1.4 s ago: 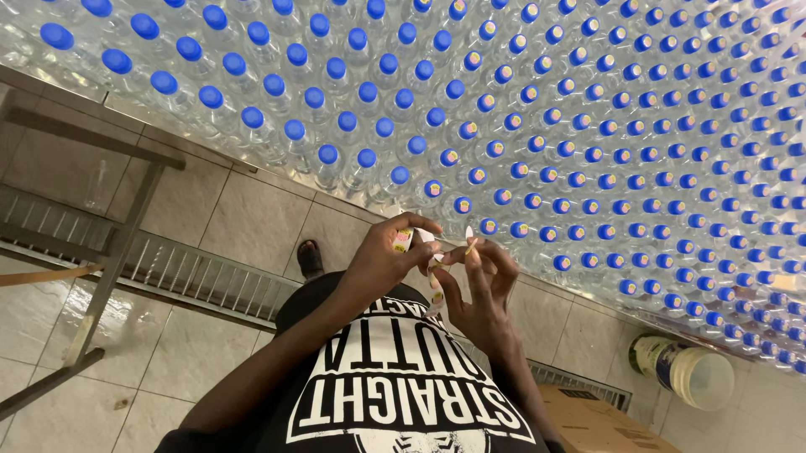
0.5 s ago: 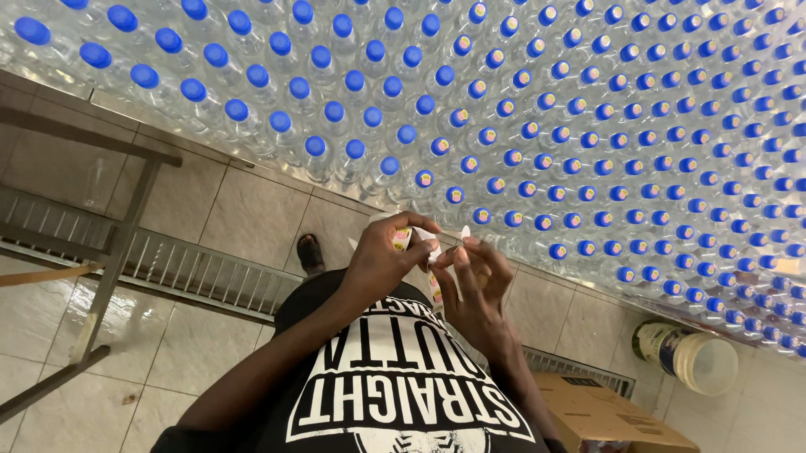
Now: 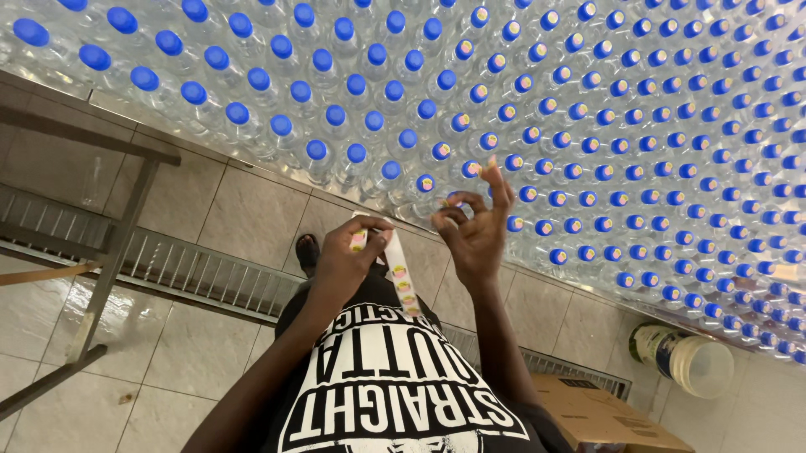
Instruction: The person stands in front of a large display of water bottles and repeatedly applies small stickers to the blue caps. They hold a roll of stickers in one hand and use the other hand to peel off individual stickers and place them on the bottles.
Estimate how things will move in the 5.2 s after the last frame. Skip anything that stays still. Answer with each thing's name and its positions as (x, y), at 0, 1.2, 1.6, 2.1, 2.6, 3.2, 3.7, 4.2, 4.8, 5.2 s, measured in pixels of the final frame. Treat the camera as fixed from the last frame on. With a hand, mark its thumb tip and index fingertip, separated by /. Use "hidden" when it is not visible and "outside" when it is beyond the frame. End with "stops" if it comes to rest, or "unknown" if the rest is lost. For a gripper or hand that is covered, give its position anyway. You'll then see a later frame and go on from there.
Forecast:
roll of stickers on white backing strip: (388, 252) (311, 229) (312, 225) (308, 223) (309, 227) (304, 228) stops
left hand: (386, 232)/(391, 221) (316, 223)/(324, 213) (316, 220)/(324, 210) (313, 217)/(320, 208) (316, 222)/(321, 210) (308, 222)/(314, 210) (306, 218)/(314, 206) (305, 219)/(313, 209) stops
right hand: (434, 215)/(493, 169) (395, 161)/(416, 122) (389, 159)/(421, 118) (390, 154)/(427, 117) (420, 142)/(469, 99) (416, 137)/(457, 94) (412, 134)/(421, 97) (408, 126)/(448, 85) (440, 111)/(468, 72) (439, 109)/(465, 72)

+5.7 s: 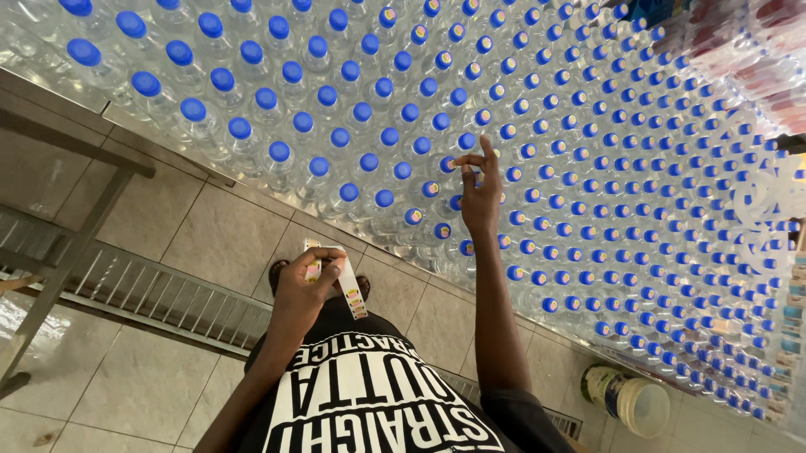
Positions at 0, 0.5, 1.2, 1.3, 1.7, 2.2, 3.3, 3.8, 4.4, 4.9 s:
roll of stickers on white backing strip: (336, 267) (335, 265) (338, 265) (338, 265) (334, 265) (332, 268) (336, 283) (349, 295) (416, 323) (417, 313)
left hand: (337, 262)/(343, 252) (340, 262)/(344, 253) (341, 262)/(347, 252) (338, 261)/(343, 250) (338, 261)/(343, 252) (334, 263)/(340, 258) (342, 278)/(348, 275) (359, 286)/(360, 285) (419, 312)/(419, 307) (409, 294)/(408, 297)
right hand: (467, 167)/(482, 136) (447, 162)/(471, 130) (478, 143)/(474, 139) (478, 144)/(473, 139) (476, 150)/(472, 139) (466, 133)/(468, 137) unknown

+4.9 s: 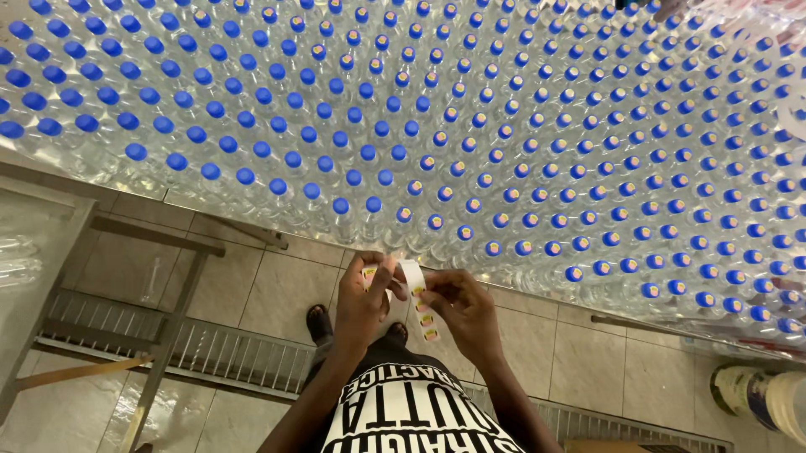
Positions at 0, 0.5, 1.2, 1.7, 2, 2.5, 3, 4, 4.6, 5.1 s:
roll of stickers on white backing strip: (408, 279) (321, 249) (264, 224) (276, 217) (301, 212) (327, 215) (333, 218) stops
left hand: (392, 260)/(398, 267) (336, 247)/(335, 264) (279, 229)/(275, 247) (284, 207)/(291, 229) (308, 212)/(315, 221) (341, 216)/(345, 220) (347, 216)/(351, 222) (343, 216)/(349, 221) (345, 221)/(344, 215) (347, 223)/(354, 221)
right hand: (421, 297)/(426, 281) (338, 266)/(335, 253) (278, 249)/(273, 247) (293, 242)/(292, 235) (319, 244)/(317, 227) (346, 243)/(341, 233) (353, 246)/(351, 225) (361, 251)/(370, 222) (358, 264)/(377, 220) (364, 257)/(378, 217)

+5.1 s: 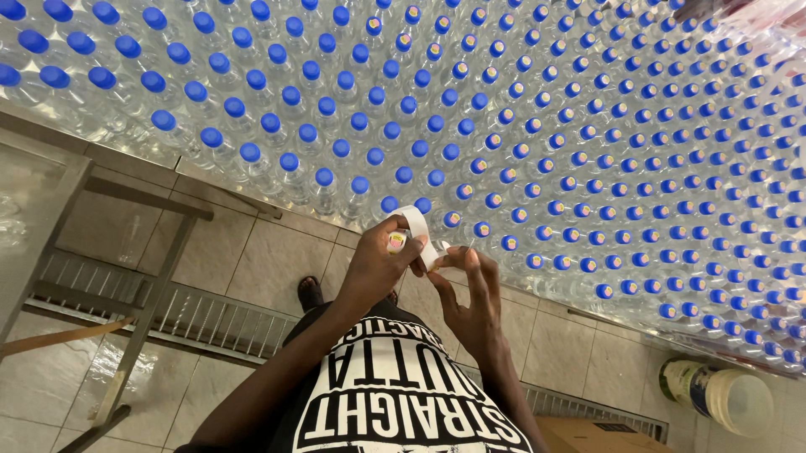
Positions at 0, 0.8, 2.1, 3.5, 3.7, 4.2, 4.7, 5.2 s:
roll of stickers on white backing strip: (413, 232) (415, 230) (422, 229) (435, 237) (436, 235) (433, 233) (436, 236) (442, 244)
left hand: (420, 239)/(425, 235) (426, 242)/(428, 238) (433, 240)/(433, 231) (452, 251)/(442, 249) (451, 246)/(443, 245) (446, 236)/(446, 245) (448, 244)/(447, 254) (456, 251)/(450, 248)
right hand: (434, 275)/(472, 245) (433, 269)/(473, 227) (448, 267)/(484, 235) (456, 266)/(484, 237) (459, 267)/(486, 242) (465, 280)/(514, 245) (460, 273)/(504, 250) (458, 276)/(485, 259)

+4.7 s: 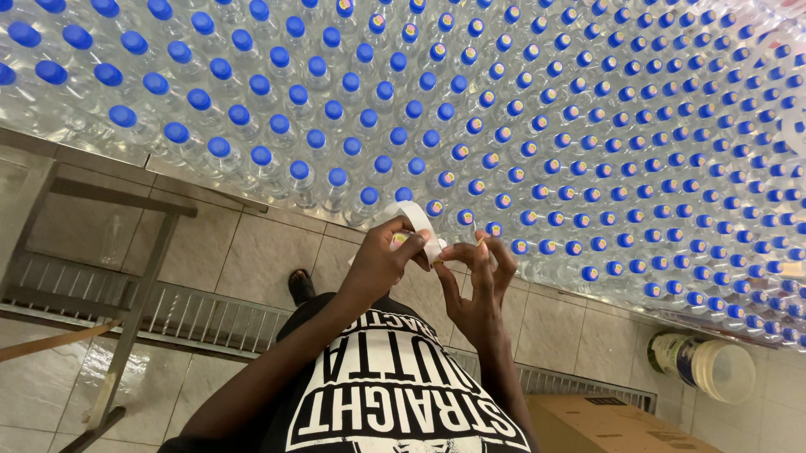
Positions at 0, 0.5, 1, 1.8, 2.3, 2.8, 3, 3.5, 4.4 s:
roll of stickers on white backing strip: (414, 228) (420, 236) (416, 236) (329, 258) (330, 260) (332, 254) (333, 252) (333, 253) (325, 254)
left hand: (427, 235)/(427, 245) (436, 242)/(430, 239) (435, 240)/(428, 241) (341, 270)/(347, 260) (341, 269)/(346, 261) (344, 263)/(349, 256) (344, 262)/(350, 254) (343, 264)/(348, 256) (337, 263)/(341, 258)
right hand: (440, 264)/(483, 240) (439, 267)/(464, 249) (441, 271)/(472, 252) (408, 196)/(446, 152) (407, 193)/(444, 150) (407, 189)/(433, 151) (403, 190)/(434, 151) (397, 183)/(435, 142) (427, 173)/(463, 129)

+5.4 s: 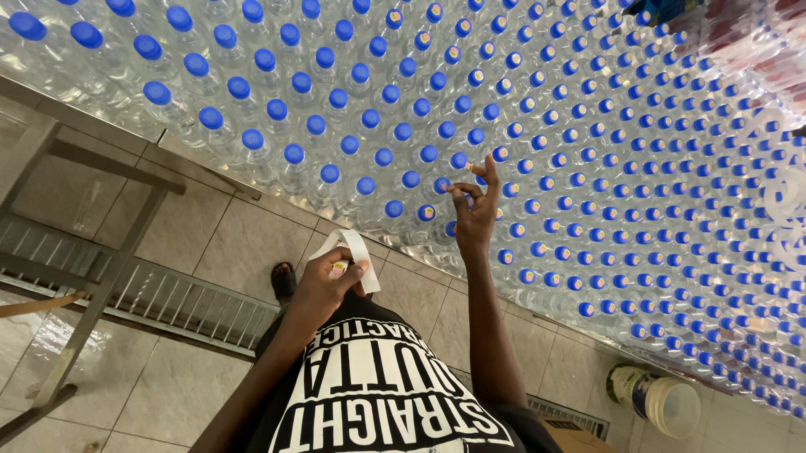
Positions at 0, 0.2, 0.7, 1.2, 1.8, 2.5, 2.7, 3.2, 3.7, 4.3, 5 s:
right hand: (458, 191)/(492, 158) (459, 188)/(489, 153) (455, 183)/(483, 148) (450, 188)/(486, 149) (449, 186)/(484, 147) (443, 176)/(482, 141) (446, 174)/(478, 140) (440, 176)/(487, 141) (477, 165)/(502, 138) (473, 163)/(498, 135) (461, 156)/(489, 125)

